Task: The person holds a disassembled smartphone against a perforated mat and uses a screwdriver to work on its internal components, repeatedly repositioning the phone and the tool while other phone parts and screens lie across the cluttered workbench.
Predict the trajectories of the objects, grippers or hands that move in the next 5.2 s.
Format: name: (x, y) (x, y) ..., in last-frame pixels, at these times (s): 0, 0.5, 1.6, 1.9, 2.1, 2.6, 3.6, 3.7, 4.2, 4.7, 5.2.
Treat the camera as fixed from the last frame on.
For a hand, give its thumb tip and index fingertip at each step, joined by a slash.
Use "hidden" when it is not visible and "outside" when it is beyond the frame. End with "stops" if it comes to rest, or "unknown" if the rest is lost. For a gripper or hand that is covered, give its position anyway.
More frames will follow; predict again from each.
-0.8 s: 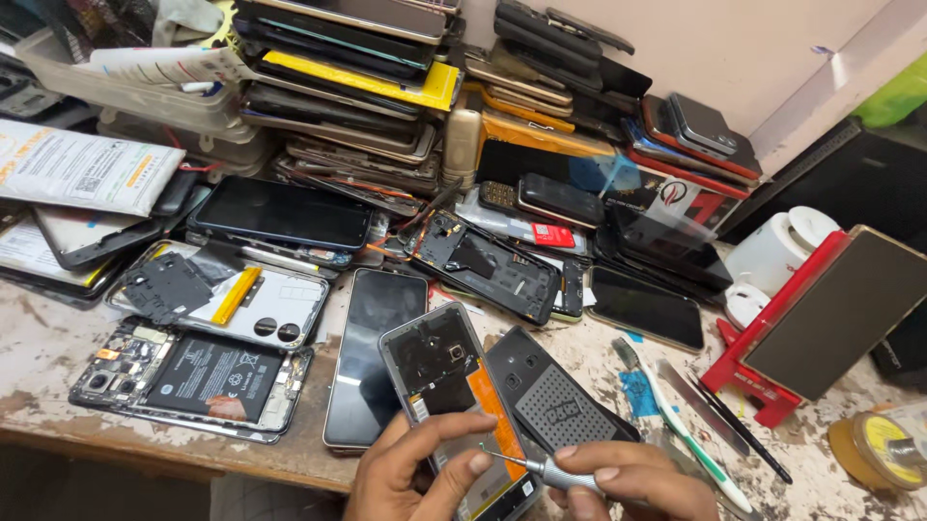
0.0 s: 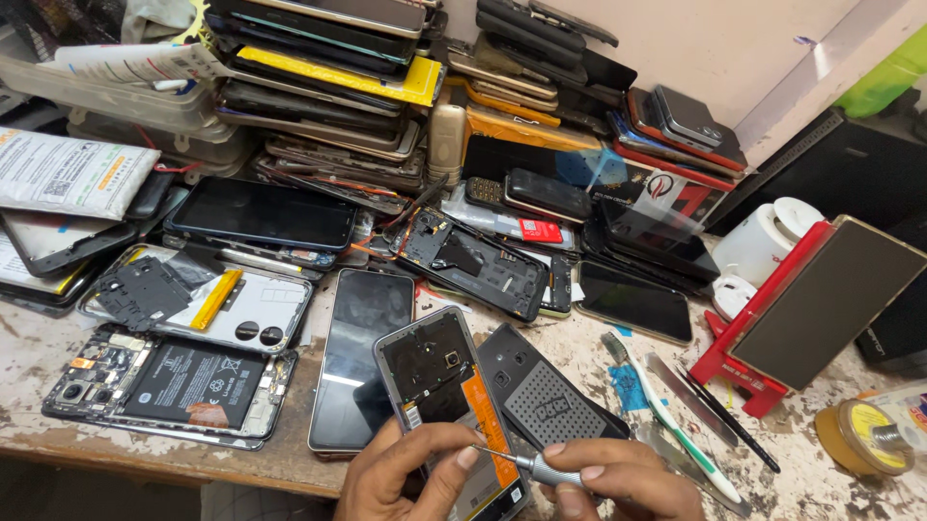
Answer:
opened smartphone with orange flex cable: (450, 414) (449, 412) (468, 441) (469, 441) (469, 444) (468, 446) (465, 449) (467, 448) (467, 449) (462, 440) (465, 440)
small silver precision screwdriver: (553, 472) (572, 462) (551, 376) (549, 376) (545, 375) (526, 365) (533, 360) (531, 363) (526, 363) (596, 461) (572, 498)
left hand: (469, 456)/(474, 443) (468, 457)/(472, 444) (472, 468)/(473, 458) (472, 469)/(474, 457) (473, 471)/(475, 460) (472, 473)/(474, 467) (467, 473)/(471, 459) (471, 470)/(474, 462) (468, 473)/(471, 460) (472, 464)/(471, 452) (471, 464)/(476, 450)
right hand: (563, 472)/(604, 460) (582, 463)/(624, 449) (559, 390)/(579, 371) (558, 393)/(577, 377) (552, 393)/(567, 375) (546, 396)/(526, 351) (540, 388)/(535, 350) (543, 395)/(535, 357) (531, 382)/(531, 352) (623, 469)/(639, 454) (608, 520)/(613, 496)

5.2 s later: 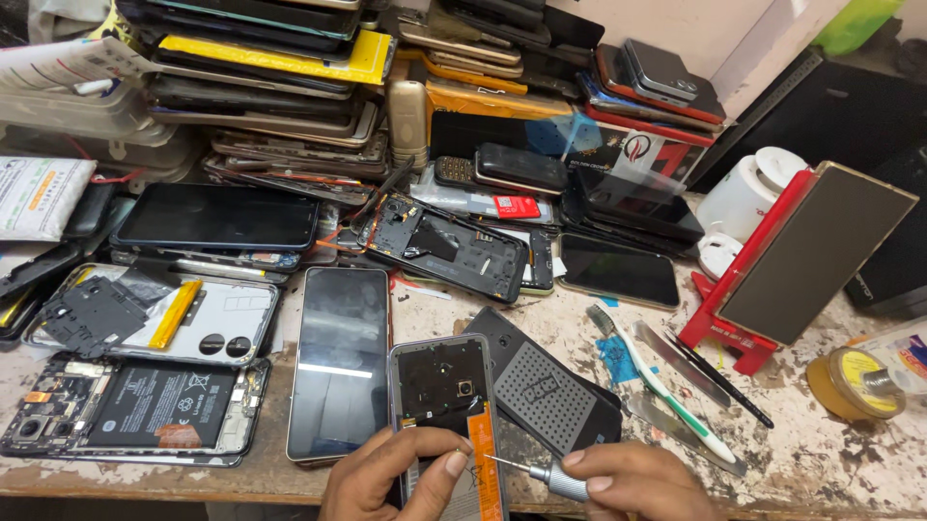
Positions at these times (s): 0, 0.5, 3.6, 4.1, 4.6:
small silver precision screwdriver: (562, 482) (541, 484) hidden hidden hidden
right hand: (601, 500)/(603, 477) (568, 502)/(585, 483) (446, 417)/(429, 360) (446, 411)/(435, 366) (472, 424)/(462, 384)

